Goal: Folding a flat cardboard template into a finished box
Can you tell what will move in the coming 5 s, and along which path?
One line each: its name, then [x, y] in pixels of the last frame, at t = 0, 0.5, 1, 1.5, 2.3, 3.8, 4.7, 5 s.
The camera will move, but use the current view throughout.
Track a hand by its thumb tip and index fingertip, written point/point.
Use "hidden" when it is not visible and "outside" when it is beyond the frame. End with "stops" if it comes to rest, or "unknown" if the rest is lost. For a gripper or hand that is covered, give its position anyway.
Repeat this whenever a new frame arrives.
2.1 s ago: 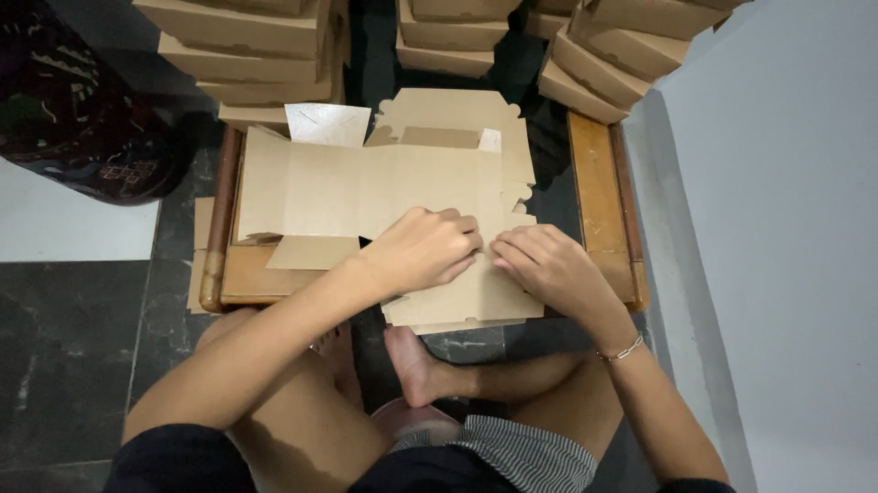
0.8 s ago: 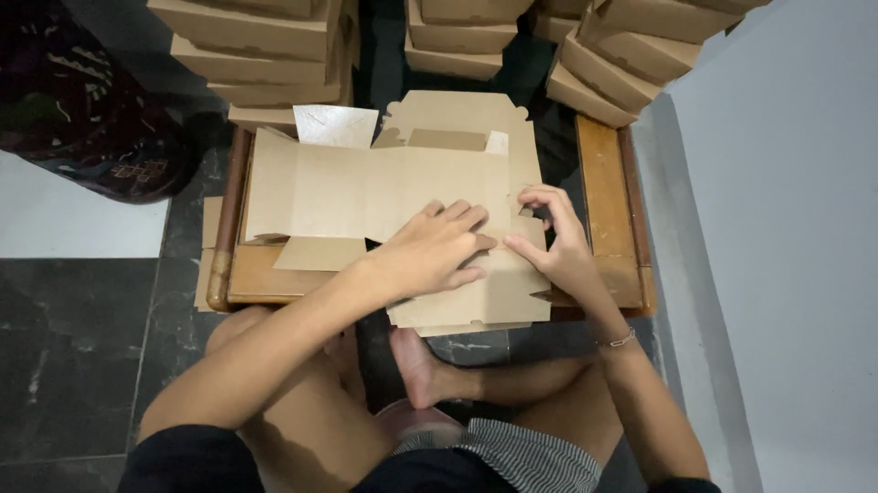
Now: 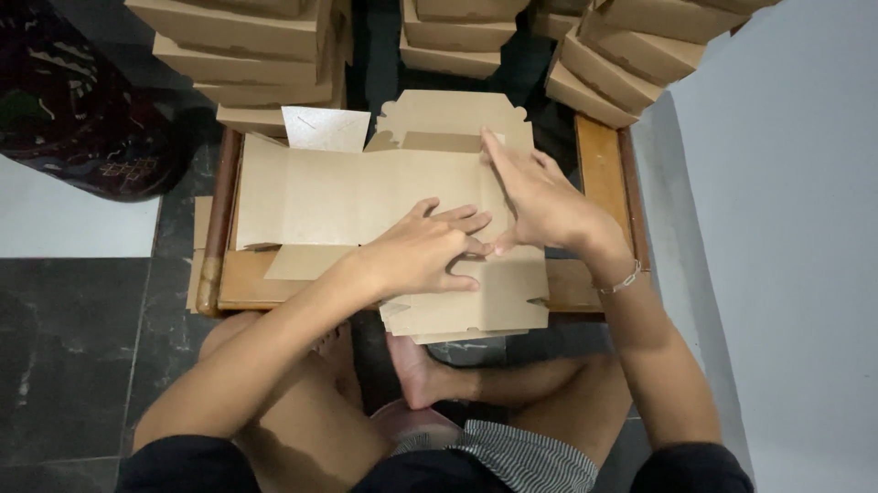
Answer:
brown cardboard box template: [373, 194] [373, 193] [370, 192] [370, 192] [375, 200] [486, 190] [520, 96] [488, 63]
left hand: [473, 287]/[486, 256] [472, 288]/[483, 256] [471, 286]/[481, 254] [470, 282]/[478, 246] [468, 281]/[481, 249] [449, 136]/[427, 102] [447, 150]/[441, 89] [446, 156]/[424, 96]
right hand: [498, 260]/[489, 131] [498, 264]/[496, 133] [493, 258]/[482, 161] [482, 258]/[487, 155] [503, 257]/[489, 167] [620, 186]/[616, 186] [622, 121]/[682, 59] [502, 273]/[516, 238]

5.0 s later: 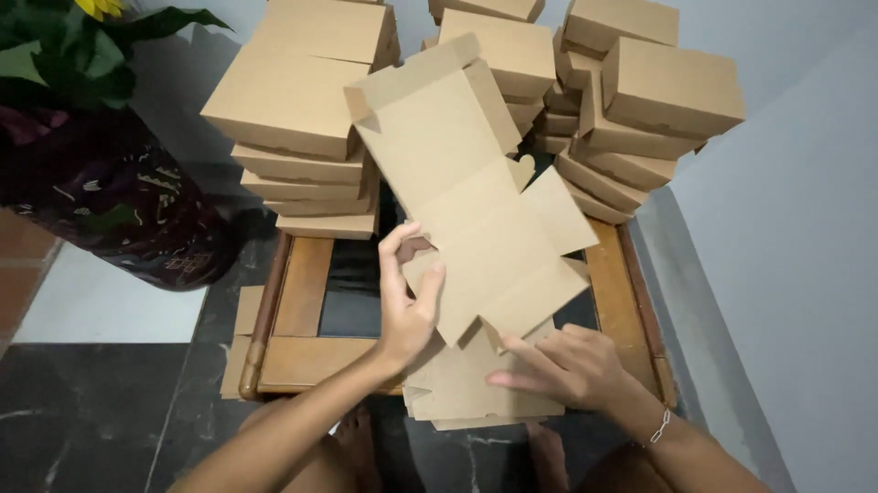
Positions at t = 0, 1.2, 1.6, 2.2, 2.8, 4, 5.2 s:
brown cardboard box template: [469, 199] [428, 324] [464, 301] [431, 330] [417, 332] [399, 334] [397, 336]
left hand: [438, 271]/[418, 226] [544, 452]/[567, 433] [480, 316]/[466, 256] [476, 341]/[463, 351] [482, 275]/[486, 271] [475, 277]/[480, 271] [479, 280]/[478, 261]
right hand: [496, 371]/[505, 338] [533, 292]/[535, 289] [523, 268]/[520, 272] [518, 281]/[513, 280] [505, 248]/[505, 241] [480, 266]/[484, 240] [496, 259]/[475, 239]

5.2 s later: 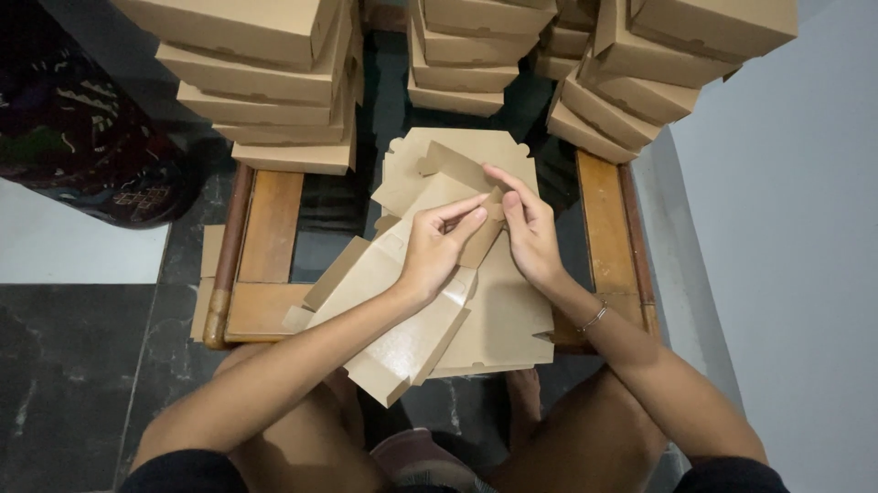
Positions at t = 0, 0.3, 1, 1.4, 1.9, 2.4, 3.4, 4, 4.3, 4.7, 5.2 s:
brown cardboard box template: [395, 271] [396, 270] [402, 263] [408, 261] [400, 259] [409, 249] [413, 268] [428, 262] [441, 259] stops
left hand: [487, 213]/[486, 193] [489, 216]/[490, 195] [499, 224]/[508, 205] [509, 233]/[518, 215] [485, 217]/[491, 200] [512, 241]/[522, 224] [514, 252]/[522, 228] [530, 275]/[553, 253] [539, 302]/[571, 294] [543, 293]/[557, 283] [538, 316]/[540, 312]
right hand: [509, 189]/[486, 167] [507, 191]/[488, 166] [532, 199]/[497, 172] [539, 207]/[508, 175] [520, 214]/[509, 178] [528, 222]/[511, 184] [534, 216]/[513, 195] [589, 226]/[527, 213] [551, 232]/[551, 186] [562, 198]/[558, 181] [539, 211]/[541, 179]

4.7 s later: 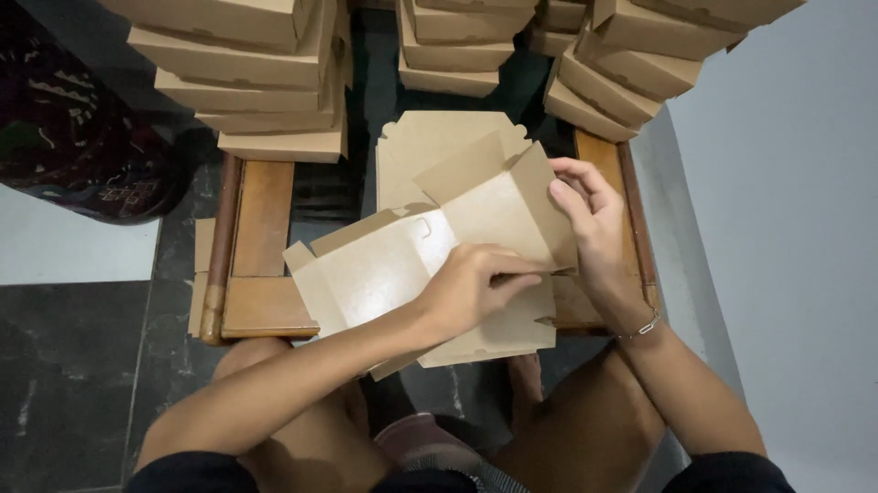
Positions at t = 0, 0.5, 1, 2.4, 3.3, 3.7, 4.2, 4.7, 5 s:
brown cardboard box template: [432, 246] [437, 252] [500, 180] [502, 128] [496, 128] [475, 129] stops
left hand: [538, 281]/[552, 270] [533, 304]/[535, 300] [532, 270]/[533, 243] [531, 196]/[544, 201] [512, 192]/[526, 204] [524, 209]/[524, 217] [509, 212]/[514, 206] [516, 218]/[520, 214] [517, 216]/[520, 212]
right hand: [555, 183]/[551, 166] [532, 198]/[534, 164] [674, 171]/[697, 151] [546, 222]/[561, 220] [537, 244]/[543, 201] [549, 238]/[554, 223] [530, 214]/[547, 210] [541, 209]/[555, 213] [548, 207]/[563, 216]

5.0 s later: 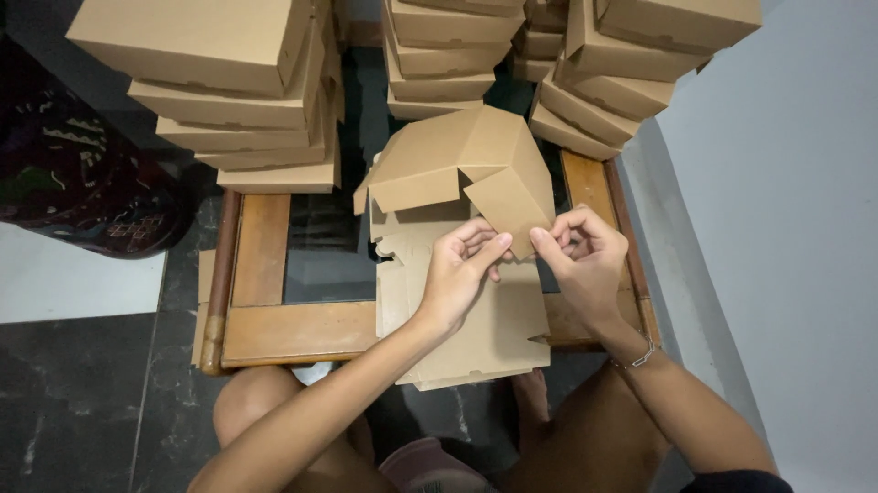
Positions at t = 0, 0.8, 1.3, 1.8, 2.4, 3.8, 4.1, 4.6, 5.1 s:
brown cardboard box template: [466, 162] [464, 163] [473, 177] [474, 180] [462, 177] [474, 170] [461, 173] [432, 160] [488, 168]
left hand: [508, 238]/[512, 234] [497, 225]/[510, 220] [504, 248]/[521, 237] [507, 251]/[524, 249] [496, 242]/[509, 254] [503, 245]/[508, 246] [494, 221]/[500, 223] [480, 224]/[484, 201] [504, 250]/[521, 233]
right hand: [539, 228]/[554, 236] [544, 220]/[553, 185] [568, 258]/[547, 174] [523, 255]/[544, 187] [513, 269]/[536, 181] [513, 266]/[556, 177] [491, 270]/[538, 178] [490, 267]/[522, 202] [524, 241]/[527, 208]

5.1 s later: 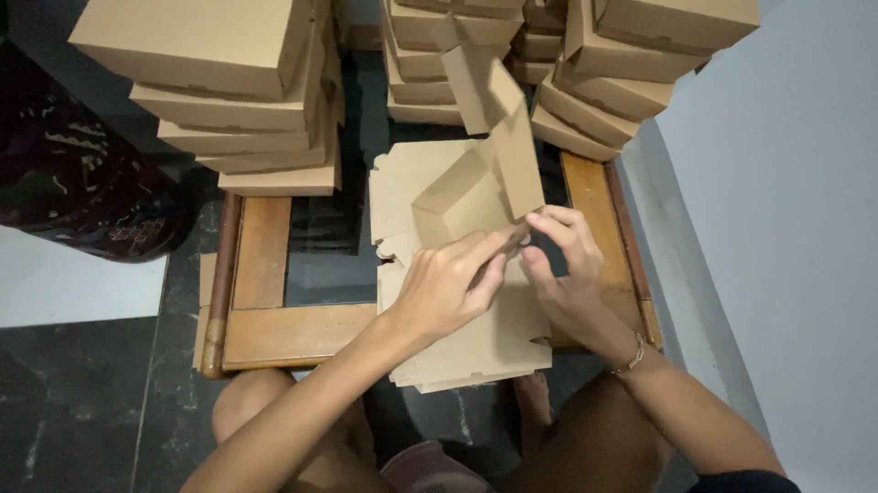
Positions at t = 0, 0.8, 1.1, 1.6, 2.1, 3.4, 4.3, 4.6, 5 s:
brown cardboard box template: [487, 171] [527, 165] [480, 186] [470, 192] [468, 198] [462, 207] [474, 225] stops
left hand: [504, 253]/[521, 235] [503, 251]/[518, 256] [517, 256]/[517, 274] [509, 257]/[520, 253] [500, 246]/[513, 241] [490, 241]/[503, 230] [487, 254]/[489, 222] stops
right hand: [523, 243]/[526, 211] [536, 233]/[546, 211] [521, 243]/[527, 224] [517, 236]/[526, 235] [522, 230]/[525, 227] [523, 239]/[514, 216] [477, 307]/[562, 215] [473, 307]/[552, 217] [470, 307]/[544, 213]

